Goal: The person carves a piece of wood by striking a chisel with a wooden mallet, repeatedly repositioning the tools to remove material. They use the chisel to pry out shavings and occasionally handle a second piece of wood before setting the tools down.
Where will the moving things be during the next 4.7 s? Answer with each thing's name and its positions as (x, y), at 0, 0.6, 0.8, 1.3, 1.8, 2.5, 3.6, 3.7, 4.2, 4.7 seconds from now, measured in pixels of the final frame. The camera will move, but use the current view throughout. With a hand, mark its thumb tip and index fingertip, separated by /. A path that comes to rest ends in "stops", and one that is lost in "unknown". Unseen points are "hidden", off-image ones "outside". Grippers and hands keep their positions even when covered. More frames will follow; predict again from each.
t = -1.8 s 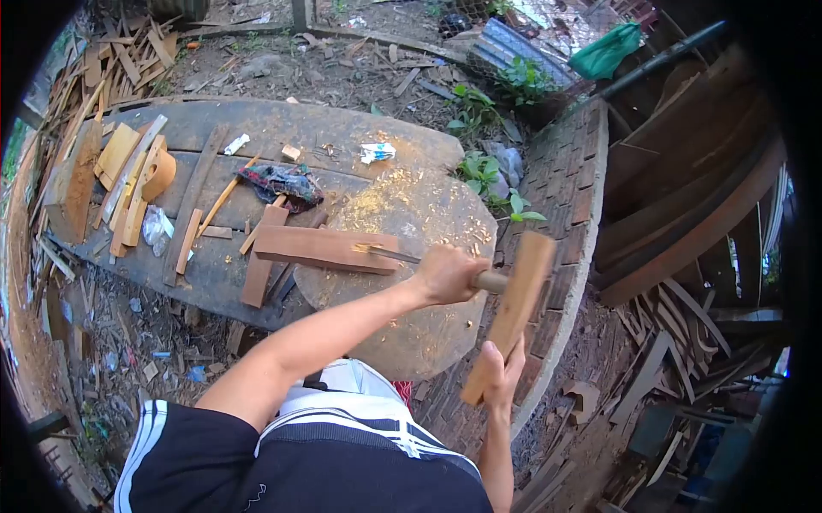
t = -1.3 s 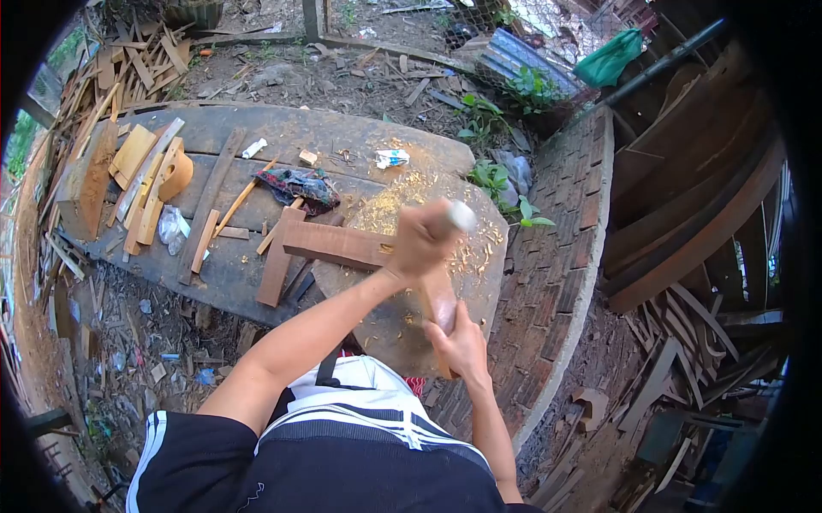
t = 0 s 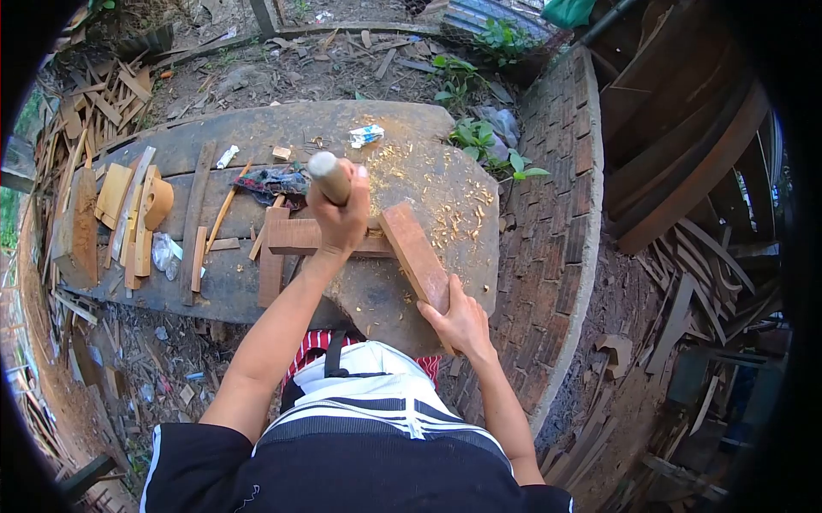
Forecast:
chisel with wooden handle: (334, 186) (335, 188) (336, 189) (337, 190) (294, 220) (318, 216) (330, 194) (345, 189) (406, 170) (423, 167)
wooden block mallet: (419, 267) (371, 179) (374, 184) (418, 184) (417, 255) (427, 255) stops
left hand: (358, 168)/(347, 177) (384, 194)/(364, 177) (401, 202)/(375, 171) (369, 186)/(357, 181) (279, 192)/(273, 199) (295, 185)/(304, 196) (327, 146)/(323, 163) (347, 136)/(341, 157) (425, 157)/(422, 172) (448, 150)/(438, 171)
right hand: (422, 307)/(450, 286) (429, 285)/(458, 218) (417, 277)/(447, 224) (423, 272)/(448, 219) (412, 288)/(442, 267) (424, 276)/(447, 263) (425, 273)/(444, 265) unknown

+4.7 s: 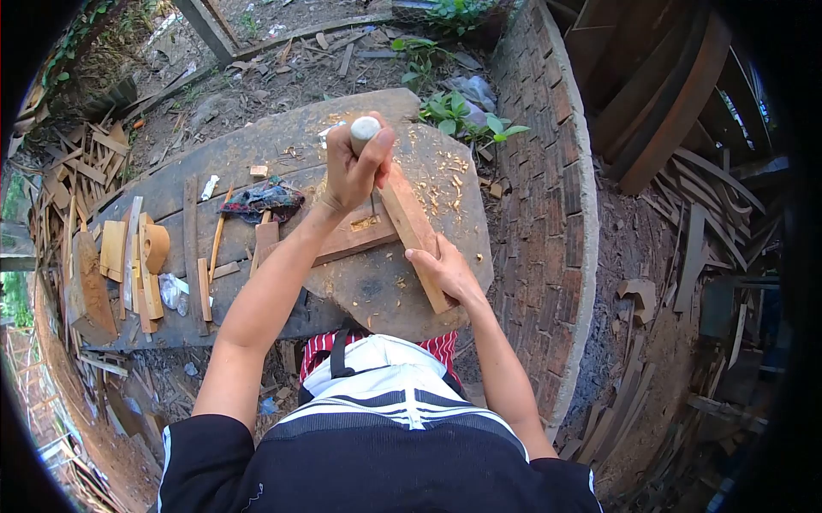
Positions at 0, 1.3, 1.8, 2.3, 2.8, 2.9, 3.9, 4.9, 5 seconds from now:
chisel with wooden handle: (366, 150) (411, 171) (376, 154) (380, 152) (385, 158) (395, 166) (422, 169) (434, 158) (439, 155)
wooden block mallet: (414, 233) (442, 237) (474, 193) (464, 205) (453, 211) (452, 208) (629, 136) (417, 239) (414, 235)
left hand: (384, 126)/(384, 150) (443, 166)/(432, 166) (407, 150)/(393, 166) (410, 148)/(398, 161) (410, 149)/(399, 163) (424, 157)/(411, 166) (445, 172)/(440, 165) (458, 164)/(450, 160) (461, 163)/(449, 160)
right hand: (412, 253)/(431, 241) (430, 251)/(444, 240) (464, 226)/(473, 211) (455, 240)/(467, 219) (444, 249)/(457, 229) (443, 246)/(459, 224) (587, 205)/(591, 149) (417, 265)/(445, 239) (415, 264)/(444, 240)

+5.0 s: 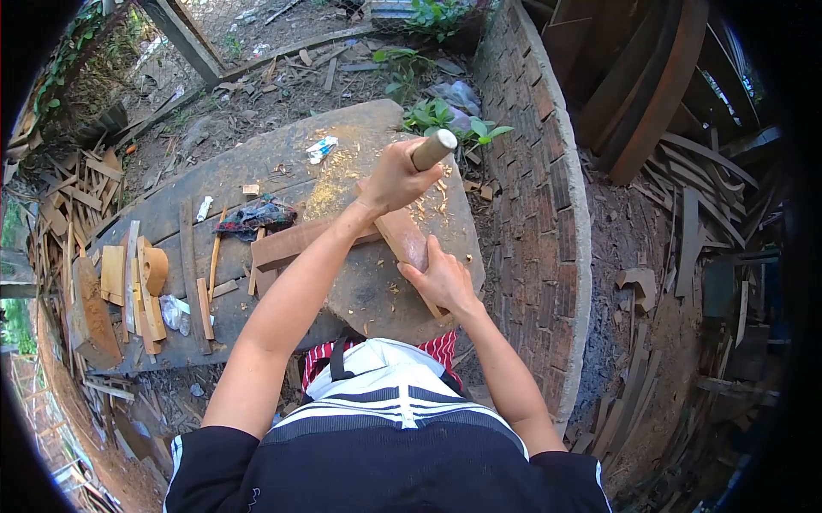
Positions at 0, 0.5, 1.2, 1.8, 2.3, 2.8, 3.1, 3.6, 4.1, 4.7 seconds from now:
chisel with wooden handle: (419, 160) (313, 156) (334, 158) (349, 161) (358, 170) (356, 167) (347, 166) (430, 189) (295, 175) (336, 152)
wooden block mallet: (403, 241) (400, 240) (399, 239) (401, 239) (392, 159) (435, 150) (404, 234) (415, 242) (399, 230) (400, 235)
reddish wood beam with carved mortise: (319, 237) (317, 239) (317, 239) (317, 239) (317, 239) (317, 239) (317, 239) (309, 207) (318, 243) (318, 243)
left hand: (440, 166)/(428, 164) (334, 122)/(325, 139) (356, 136)/(349, 151) (371, 153)/(366, 162) (386, 159)/(376, 167) (380, 162)/(373, 171) (370, 158)/(364, 161) (458, 195)/(458, 178) (293, 137)/(290, 157) (359, 135)/(354, 148)
right hand: (405, 269)/(433, 243) (405, 269)/(431, 244) (405, 270)/(431, 246) (404, 269)/(431, 246) (431, 235)/(453, 190) (442, 209)/(459, 174) (410, 264)/(434, 240) (414, 267)/(439, 241) (412, 265)/(434, 236) (406, 267)/(432, 241)

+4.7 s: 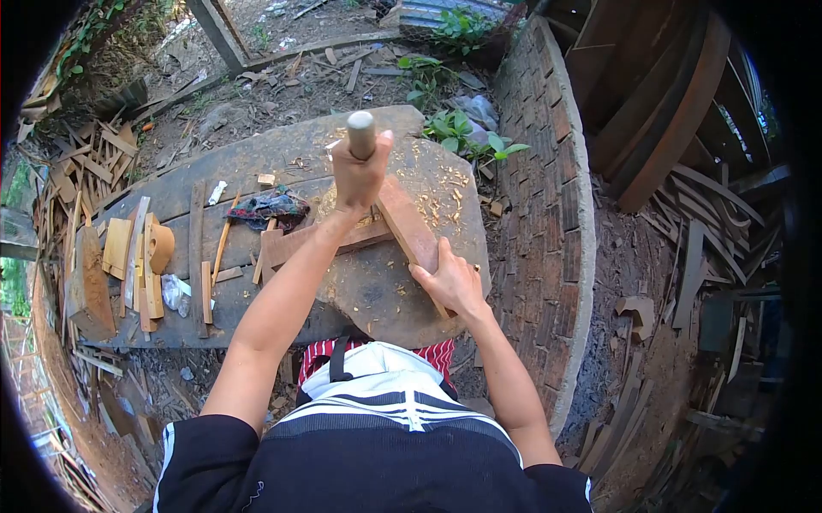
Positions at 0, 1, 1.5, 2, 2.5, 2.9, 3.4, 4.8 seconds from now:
chisel with wooden handle: (362, 149) (408, 160) (406, 156) (392, 168) (432, 248) (351, 180) (307, 185) (432, 211)
wooden block mallet: (414, 239) (609, 132) (458, 155) (478, 163) (405, 224) (416, 245) (415, 248) (614, 219)
left hand: (386, 135)/(380, 147) (435, 159)/(426, 157) (436, 157)/(427, 157) (418, 169)/(411, 168) (458, 265)/(464, 252) (371, 168)/(364, 172) (311, 158)/(309, 173) (468, 211)/(466, 204)
right hand: (417, 270)/(443, 248) (484, 198)/(507, 158) (472, 214)/(492, 179) (467, 213)/(482, 187) (427, 278)/(438, 262) (420, 281)/(447, 249) (420, 280)/(446, 251) (571, 245)/(587, 215)

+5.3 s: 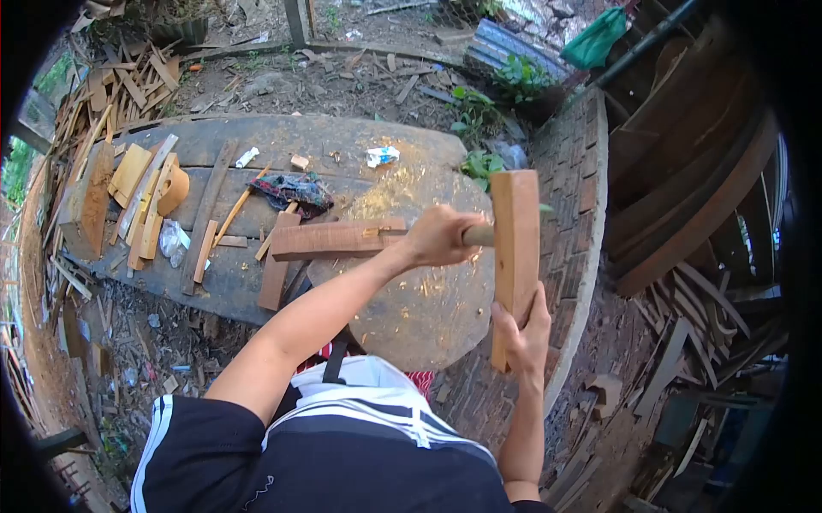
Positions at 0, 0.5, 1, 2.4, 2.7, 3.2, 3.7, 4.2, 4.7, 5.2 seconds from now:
chisel with wooden handle: (443, 235) (428, 228) (428, 259) (407, 227) (398, 296) stops
wooden block mallet: (516, 263) (622, 299) (476, 253) (431, 280) (467, 294) (465, 296) (464, 295) (467, 267) (465, 278) (430, 258)
left hand: (477, 249)/(477, 238) (463, 236)/(461, 224) (453, 280)/(449, 267) (442, 238)/(432, 223) (435, 327)/(433, 302) (242, 354)/(240, 351) (256, 374)/(257, 370) (313, 423)/(316, 418) (375, 449)/(362, 436) (327, 452)/(316, 433)
right hand: (511, 312)/(534, 284) (546, 328)/(566, 281) (464, 293)/(483, 273) (426, 311)/(451, 286) (458, 326)/(484, 315) (456, 328)/(484, 316) (454, 327)/(483, 316) (464, 308)/(487, 280) (474, 305)/(485, 272) (432, 273)/(454, 230)

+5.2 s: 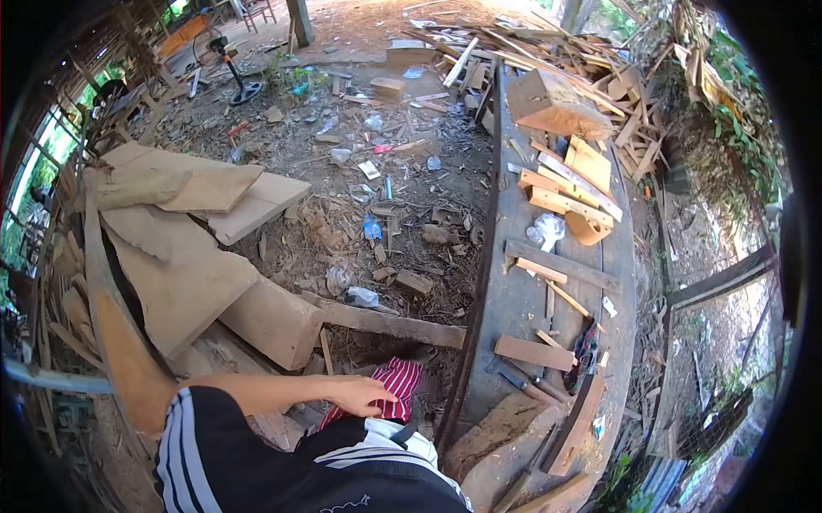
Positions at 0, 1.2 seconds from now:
left hand: (377, 414)/(395, 402) (394, 318)/(390, 310)
right hand: (547, 501)/(572, 508) (519, 304)/(530, 285)

